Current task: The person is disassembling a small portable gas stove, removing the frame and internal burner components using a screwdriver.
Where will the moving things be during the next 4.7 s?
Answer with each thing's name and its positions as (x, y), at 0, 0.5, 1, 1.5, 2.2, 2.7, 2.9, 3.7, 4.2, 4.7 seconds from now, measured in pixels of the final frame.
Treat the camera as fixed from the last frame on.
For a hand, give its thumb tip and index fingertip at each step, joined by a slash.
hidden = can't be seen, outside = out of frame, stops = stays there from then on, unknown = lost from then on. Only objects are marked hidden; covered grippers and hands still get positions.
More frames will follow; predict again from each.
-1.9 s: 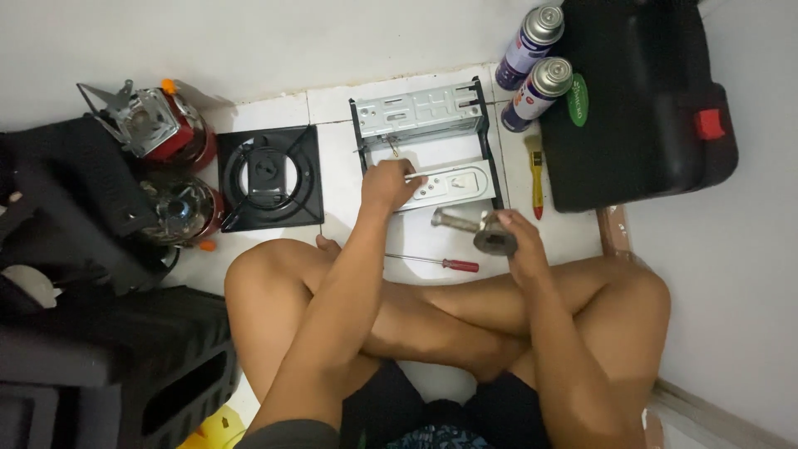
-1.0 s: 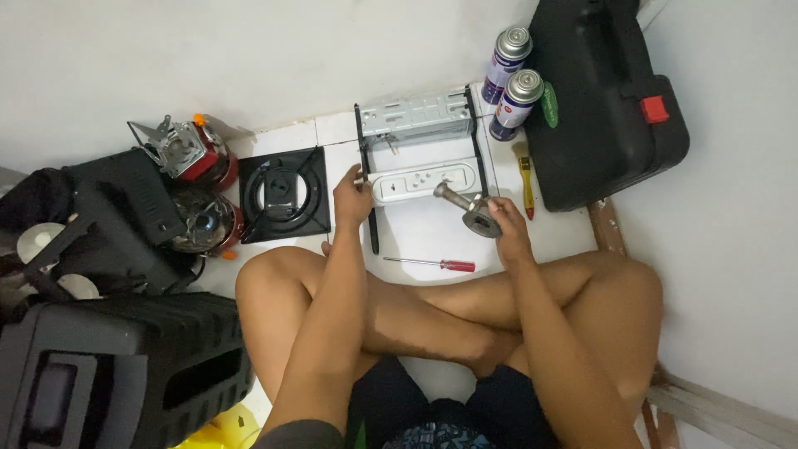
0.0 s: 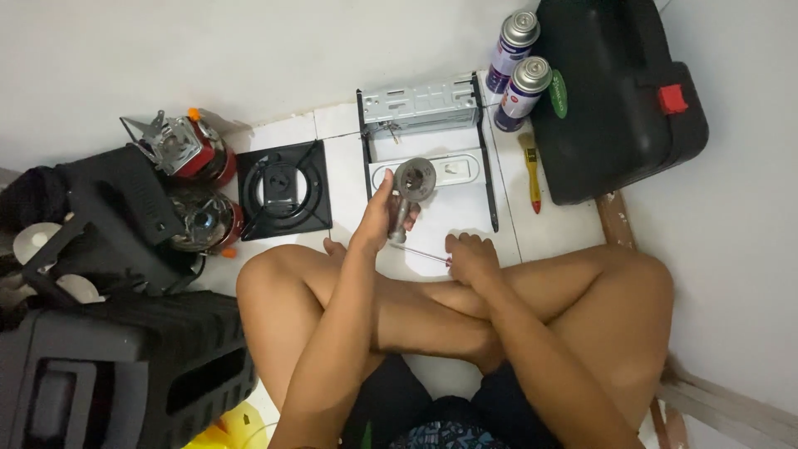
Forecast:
metal burner body with tube: (407, 200) (392, 202) (389, 220) (385, 216) (394, 211) (390, 209) (391, 210) (388, 194) (391, 199) (394, 201)
round metal burner cap: (415, 178) (397, 180) (387, 196) (384, 195) (388, 192) (386, 192) (387, 193) (390, 187) (393, 192) (396, 193)
red-handled screwdriver: (444, 261) (473, 244) (454, 254) (450, 243) (452, 241) (448, 241) stops
left hand: (385, 162)/(417, 207) (372, 175)/(394, 182) (360, 179)/(387, 171) (365, 174)/(388, 174) (373, 174)/(399, 170) (374, 173)/(396, 173) (375, 172)/(395, 173) (387, 179)/(395, 174) (396, 181)/(403, 181) (399, 179)/(403, 183)
right hand: (456, 268)/(449, 249) (480, 254)/(473, 249) (456, 258)/(454, 259) (452, 243)/(452, 252) (457, 238)/(451, 253) (454, 237)/(448, 254) (455, 234)/(450, 257) (454, 237)/(445, 263) (446, 246)/(447, 281) (449, 243)/(452, 276)

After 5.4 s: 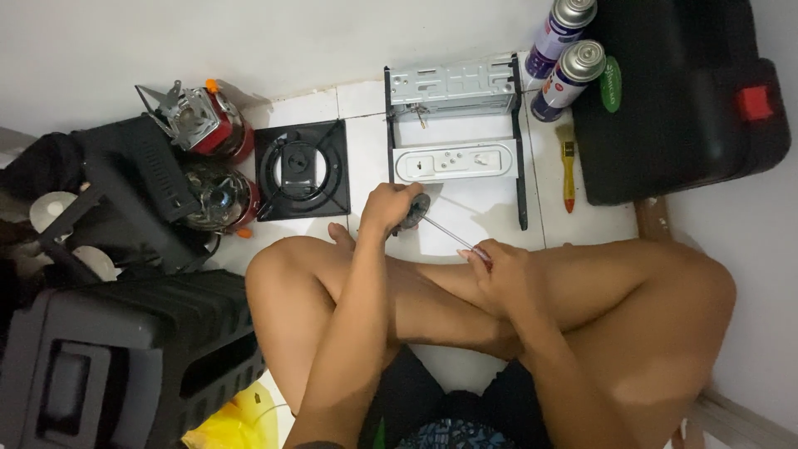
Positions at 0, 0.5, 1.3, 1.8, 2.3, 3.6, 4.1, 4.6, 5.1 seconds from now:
round metal burner cap: (418, 207) (416, 196) (421, 201) (417, 199) (418, 197) (419, 197) (421, 194) stops
red-handled screwdriver: (474, 251) (487, 229) (496, 222) (492, 212) (492, 215) (489, 216) (499, 222) stops
left hand: (422, 190)/(416, 197) (421, 166)/(417, 181) (426, 171)/(427, 182) (427, 169)/(428, 174) (427, 170)/(427, 174) (420, 173)/(430, 169) (411, 161)/(424, 171) (422, 167)/(428, 172) (426, 169)/(433, 167)
right hand: (467, 252)/(478, 255) (515, 224)/(519, 222) (540, 217)/(531, 212) (526, 221)/(531, 207) (527, 221)/(535, 216) (530, 220)/(534, 210) (532, 223)/(521, 218) (531, 224)/(524, 218) (509, 230)/(526, 221)

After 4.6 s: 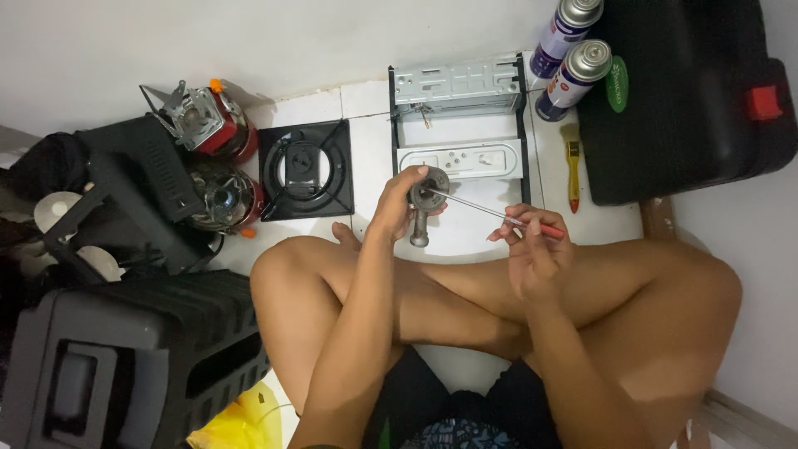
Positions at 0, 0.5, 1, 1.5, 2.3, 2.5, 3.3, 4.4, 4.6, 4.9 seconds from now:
red-handled screwdriver: (505, 217) (500, 220) (502, 224) (497, 225) (506, 216) (504, 219) (506, 220) (510, 245) (504, 227) (531, 219)
left hand: (427, 164)/(433, 169) (431, 167)/(437, 165) (440, 178)/(443, 174) (434, 174)/(438, 175) (438, 174)/(440, 173) (436, 172)/(438, 171) (431, 171)/(435, 170) (419, 167)/(434, 168) (421, 173)/(439, 169) (421, 188)/(449, 174)
right hand: (537, 223)/(530, 216) (515, 228)/(532, 219) (511, 230)/(530, 221) (519, 226)/(522, 220) (542, 226)/(535, 214) (538, 221)/(537, 207) (517, 233)/(542, 228) (540, 209)/(536, 207) (553, 215)/(544, 208) (592, 232)/(582, 212)

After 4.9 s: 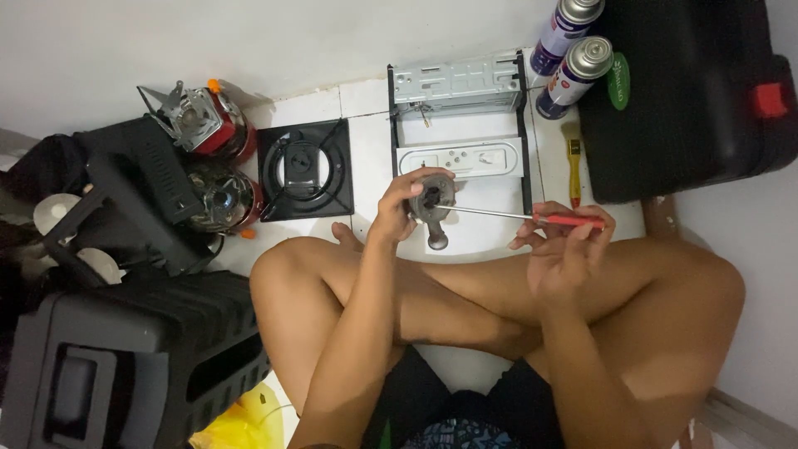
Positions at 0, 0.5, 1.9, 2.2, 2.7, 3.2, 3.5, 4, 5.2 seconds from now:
metal burner body with tube: (433, 220) (433, 220) (427, 215) (427, 216) (428, 222) (431, 223) (430, 223) (431, 224) (419, 209)
round metal burner cap: (433, 196) (431, 198) (425, 192) (428, 194) (432, 201) (433, 201) (439, 200) (446, 201) (417, 180)
red-handled screwdriver: (532, 217) (528, 222) (489, 239) (508, 220) (520, 224) (520, 227) (527, 213) (538, 211) (487, 229)
left hand: (421, 187)/(449, 172) (419, 195)/(448, 175) (416, 179)/(442, 171) (425, 183)/(445, 174) (434, 192)/(451, 183) (430, 188)/(453, 181) (431, 185)/(452, 178) (442, 180)/(455, 182) (404, 160)/(415, 159)
right hand: (594, 230)/(584, 210) (580, 238)/(575, 219) (511, 272)/(513, 252) (538, 231)/(535, 217) (551, 238)/(559, 225) (566, 239)/(571, 224) (580, 227)/(585, 204) (593, 216)/(595, 203) (492, 251)/(493, 242)

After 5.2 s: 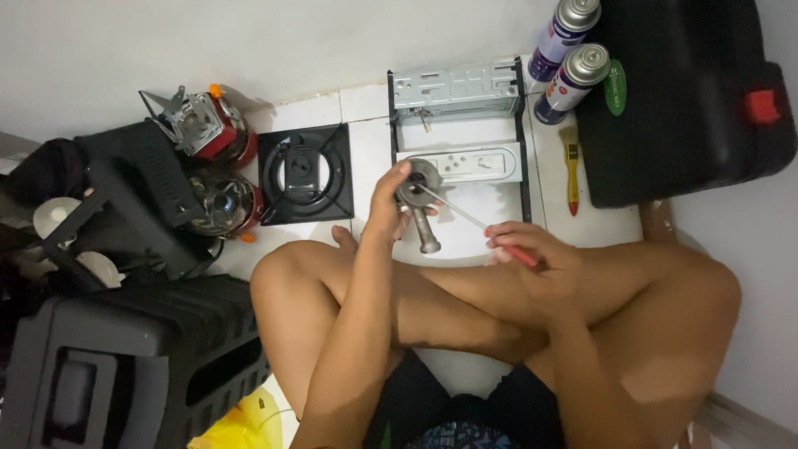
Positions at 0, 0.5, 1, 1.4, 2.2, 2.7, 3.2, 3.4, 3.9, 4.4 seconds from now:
metal burner body with tube: (419, 211) (403, 198) (428, 214) (433, 214) (435, 196) (441, 197) (441, 203) (443, 205) (437, 203) (469, 171)
round metal burner cap: (418, 182) (392, 173) (421, 185) (428, 184) (406, 170) (308, 94) (291, 112) (292, 115) (288, 117) (286, 105)
red-handled screwdriver: (487, 231) (474, 231) (498, 222) (466, 230) (485, 217) (489, 219) (489, 224) (491, 225) (484, 223) (502, 218)
left hand: (405, 163)/(416, 161) (374, 157)/(385, 154) (410, 165)/(418, 156) (416, 168)/(427, 160) (392, 162)/(392, 156) (301, 102)/(298, 105) (286, 122)/(286, 126) (281, 129)/(288, 131) (284, 127)/(288, 137) (406, 150)/(415, 159)
right hand: (493, 253)/(494, 244) (484, 247)/(477, 231) (481, 233)/(484, 229) (440, 248)/(442, 239) (457, 228)/(460, 229) (462, 227)/(465, 231) (468, 232)/(464, 234) (470, 233)/(464, 237) (464, 230)/(459, 237) (471, 219)/(477, 209)

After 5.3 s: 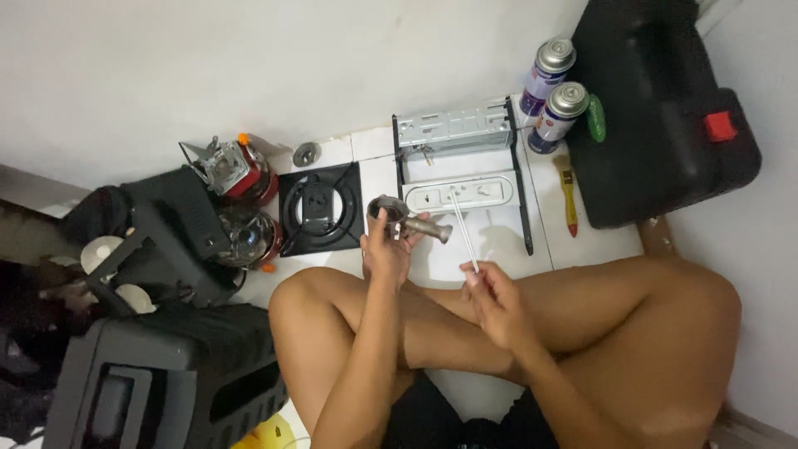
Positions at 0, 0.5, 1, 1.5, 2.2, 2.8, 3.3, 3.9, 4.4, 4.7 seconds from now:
red-handled screwdriver: (476, 268) (427, 302) (426, 303) (427, 304) (426, 300) (437, 306) (446, 290) (459, 287) stops
left hand: (380, 204)/(390, 200) (370, 211)/(398, 205) (371, 218)/(378, 196) (368, 219)/(376, 197) (369, 219)/(373, 196) (383, 221)/(383, 192) (407, 206)/(397, 194) (394, 194)/(400, 190) (391, 200)/(393, 190) (396, 201)/(395, 189)
right hand: (472, 275)/(461, 269) (432, 308)/(422, 319) (432, 310)/(423, 320) (432, 311)/(422, 319) (432, 304)/(420, 316) (446, 296)/(433, 316) (449, 291)/(450, 309) (466, 275)/(462, 304) (453, 289)/(465, 292) (465, 273)/(460, 299)

